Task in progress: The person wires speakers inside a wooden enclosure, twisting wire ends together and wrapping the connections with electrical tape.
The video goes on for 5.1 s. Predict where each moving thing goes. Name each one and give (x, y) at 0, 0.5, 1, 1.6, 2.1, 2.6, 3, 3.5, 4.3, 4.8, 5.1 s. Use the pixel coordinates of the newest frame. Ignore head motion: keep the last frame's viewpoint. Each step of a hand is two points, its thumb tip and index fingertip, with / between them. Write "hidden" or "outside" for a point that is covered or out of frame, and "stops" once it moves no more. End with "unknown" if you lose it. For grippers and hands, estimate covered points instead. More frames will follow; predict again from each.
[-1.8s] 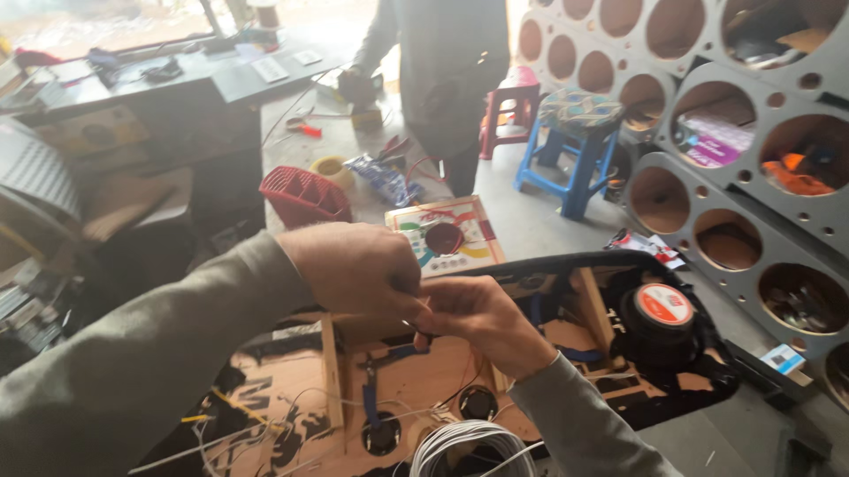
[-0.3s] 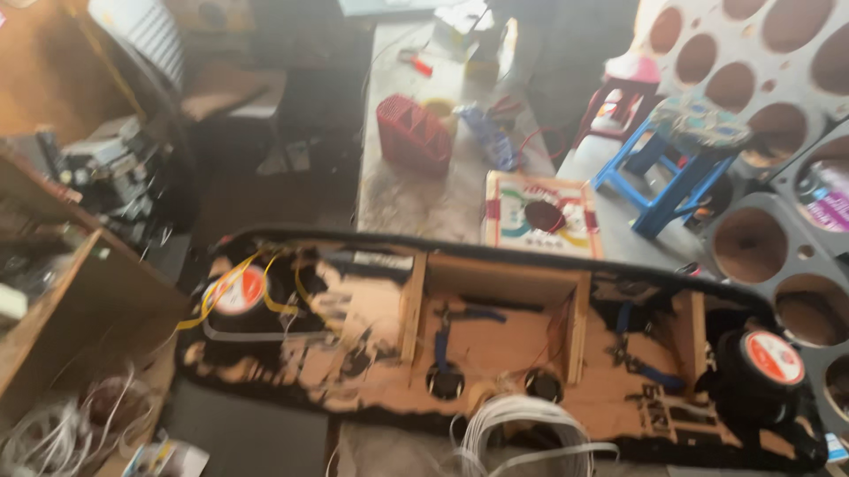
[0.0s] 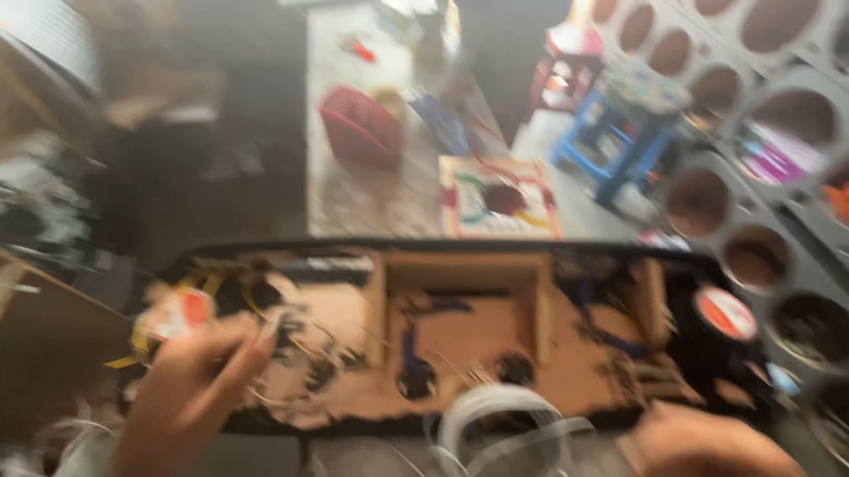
roll of black electrical tape: (275, 325) (322, 279) stops
red and black speaker lead: (513, 315) (513, 315) (513, 315) (510, 294) (514, 285) (509, 305) (505, 308) (507, 312) (506, 309) (500, 319) (494, 321)
strip of black tape: hidden (564, 360) (555, 364) (500, 315) (507, 317) (515, 311) (494, 342) (483, 339) stops
left hand: (248, 338)/(251, 349) (328, 291)/(322, 290) (491, 350)/(487, 343) (482, 323)/(486, 322) (488, 322)/(499, 304) (485, 336)/(488, 335) (479, 333)/(484, 332) (472, 339)/(478, 334) (475, 336)/(475, 323) (483, 349)/(476, 346) (483, 343)/(479, 343)
right hand: (598, 434)/(589, 374) (564, 363)/(599, 326) (554, 363)/(577, 333) (496, 318)/(509, 301) (501, 320)/(519, 298) (507, 315)/(529, 292) (497, 349)/(518, 308) (489, 344)/(512, 303) (490, 342)/(506, 293) (496, 352)/(499, 294) (499, 358)/(522, 282)

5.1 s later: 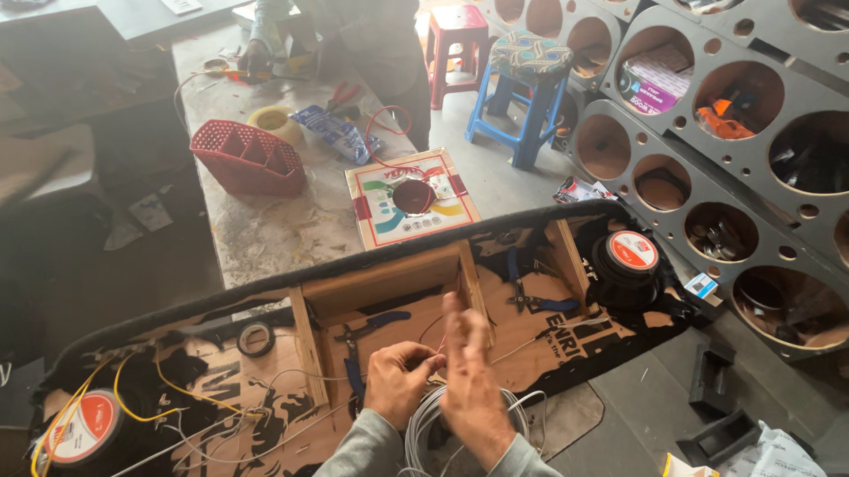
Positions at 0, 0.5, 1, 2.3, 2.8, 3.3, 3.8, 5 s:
red and black speaker lead: (438, 338) (448, 323) (453, 328) (440, 318) (450, 324) (452, 321) (445, 316) (448, 313)
left hand: (439, 358)/(437, 359) (423, 351)/(421, 356) (424, 360)/(407, 333) (415, 343)/(414, 354) (427, 360)/(413, 334) (439, 356)/(432, 357) (422, 344)/(425, 350) (435, 344)/(436, 346)
right hand: (454, 371)/(454, 292) (447, 396)/(441, 357) (430, 352)/(453, 328) (464, 367)/(475, 334) (436, 354)/(462, 330) (454, 348)/(461, 324) (458, 351)/(477, 329) (456, 344)/(480, 313)

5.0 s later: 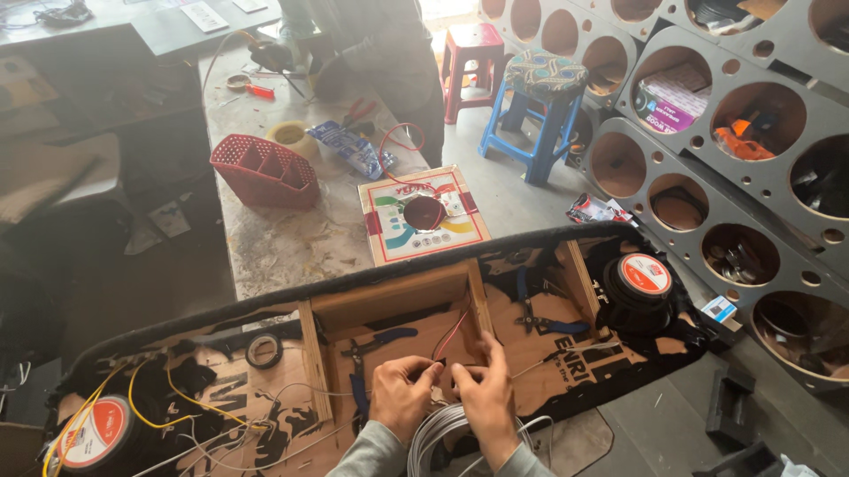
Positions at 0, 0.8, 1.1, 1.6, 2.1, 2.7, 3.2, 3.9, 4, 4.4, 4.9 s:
roll of black electrical tape: (264, 351) (264, 351) (264, 351) (264, 351) (264, 351) (264, 351) (264, 351) (264, 351) (262, 374) outside outside
red and black speaker lead: (451, 333) (455, 342) (454, 341) (449, 340) (455, 337) (469, 332) (467, 356) (455, 346) stops
left hand: (437, 364)/(438, 366) (442, 377)/(432, 364) (448, 374)/(436, 378) (429, 359)/(431, 369) (439, 381)/(429, 353) (449, 379)/(436, 358) (450, 398)/(444, 395) (302, 403)/(307, 384) (312, 381)/(311, 362) outside outside
right hand: (459, 364)/(484, 333) (454, 366)/(466, 330) (453, 368)/(467, 332) (453, 376)/(471, 343) (444, 367)/(458, 334) (451, 355)/(449, 361) (457, 381)/(455, 361) (567, 426)/(592, 407) (540, 450)/(554, 428) outside/(363, 444) outside

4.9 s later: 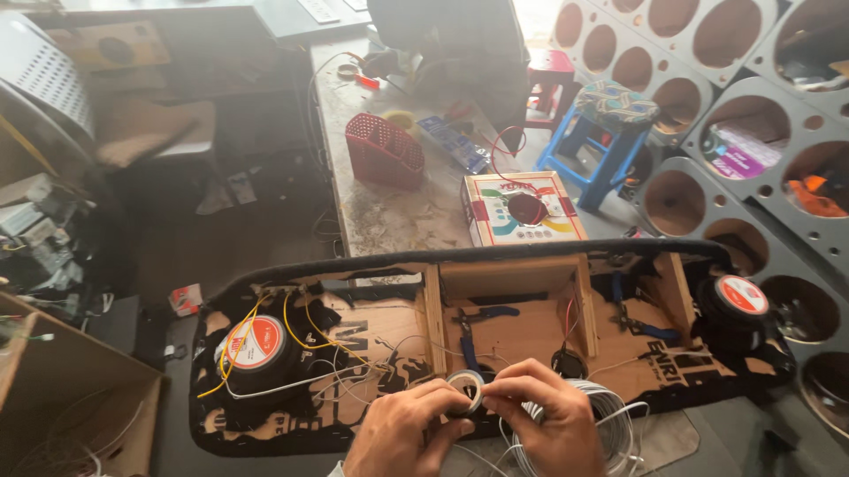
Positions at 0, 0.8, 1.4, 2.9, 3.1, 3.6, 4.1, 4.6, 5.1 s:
roll of black electrical tape: (463, 392) (558, 408) (620, 367) (373, 297) stops
thin grey wire: (424, 338) hidden hidden hidden hidden hidden (497, 331) stops
strip of black tape: hidden hidden hidden (549, 414) (532, 445) (494, 434) (511, 339) hidden hidden
left hand: (467, 431)/(465, 411) (527, 447)/(508, 420) (558, 386)/(506, 359) (381, 311)/(372, 306) (417, 303)/(428, 290) (490, 334)/(493, 332) (492, 328)/(496, 324) (491, 326)/(492, 321) (488, 326)/(491, 321)
right hand: (489, 401)/(489, 390) outside (611, 353)/(570, 313) (550, 399)/(544, 383) (536, 422)/(530, 409) (498, 404)/(491, 396) (497, 332)/(503, 334) (493, 329)/(502, 333) (492, 331)/(495, 332)

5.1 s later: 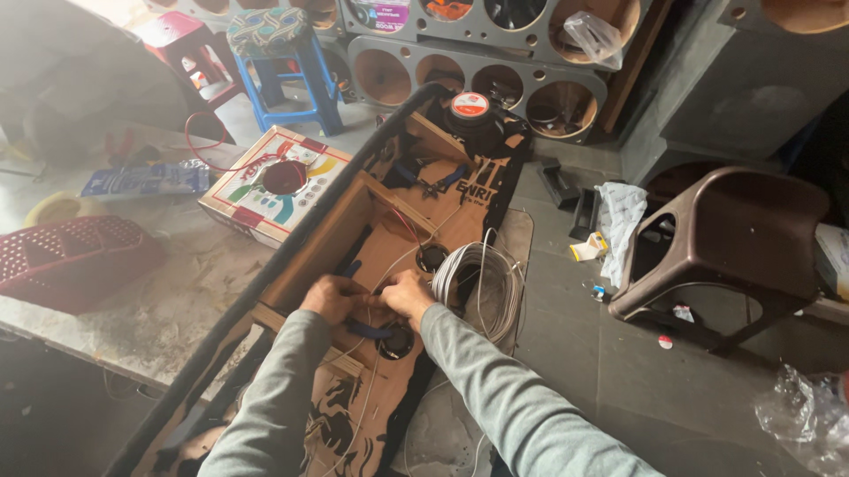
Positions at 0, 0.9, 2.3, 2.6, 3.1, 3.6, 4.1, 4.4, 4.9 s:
thin grey wire: (370, 297) (373, 297) (370, 283) (365, 273) (370, 294) hidden hidden hidden (378, 298)
strip of black tape: hidden (391, 289) (395, 283) (400, 286) (407, 282) (398, 327) (390, 343) (386, 316) (389, 298)
left hand: (366, 300)/(363, 293) (372, 298)/(363, 291) (370, 281)/(371, 274) (364, 271)/(362, 264) (370, 292)/(368, 284) (390, 327)/(388, 322) (388, 351)/(382, 346) (361, 315)/(355, 301) (374, 295)/(373, 291)
right hand: (372, 300)/(375, 297) (374, 294)/(386, 286) (380, 285)/(392, 282) (385, 287)/(400, 287) (409, 288)/(424, 240) (415, 334)/(421, 257) (401, 358)/(391, 342) (400, 313)/(391, 308) (383, 302)/(385, 298)

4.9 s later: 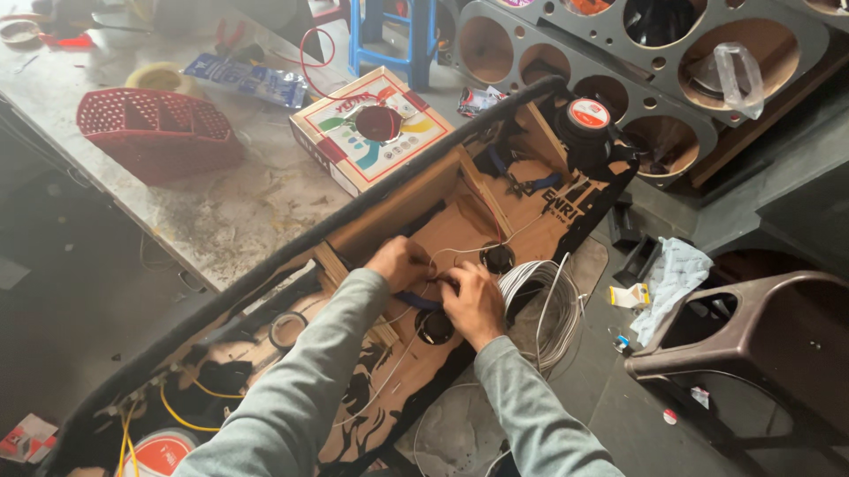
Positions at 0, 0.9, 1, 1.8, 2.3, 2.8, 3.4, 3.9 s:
strip of black tape: (448, 281) (442, 275) (443, 275) (442, 275) (442, 274) (441, 278) (441, 276) (432, 268)
left hand: (430, 271)/(430, 267) (430, 262)/(428, 263) (428, 265)/(430, 262) (426, 268)/(427, 257) (435, 280)/(433, 273) (440, 282)/(429, 278) (434, 272)/(423, 274) (412, 279)/(419, 237)
right hand: (441, 283)/(443, 279) (428, 276)/(440, 273) (428, 276)/(439, 272) (432, 278)/(437, 273) (438, 278)/(441, 272) (456, 276)/(453, 251) (444, 285)/(439, 279) (438, 280)/(431, 272)

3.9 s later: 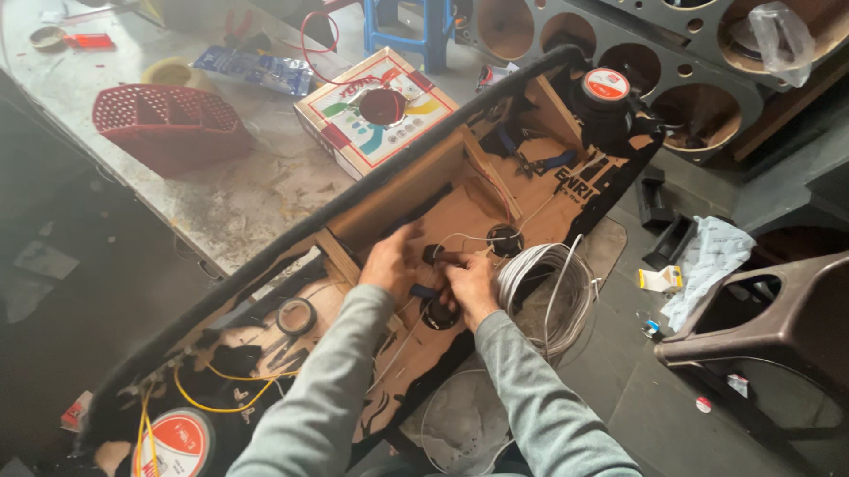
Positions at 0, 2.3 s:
strip of black tape: (432, 254) (416, 270)
left hand: (412, 266)/(419, 223) (309, 84)/(305, 79)
right hand: (442, 266)/(434, 258) outside

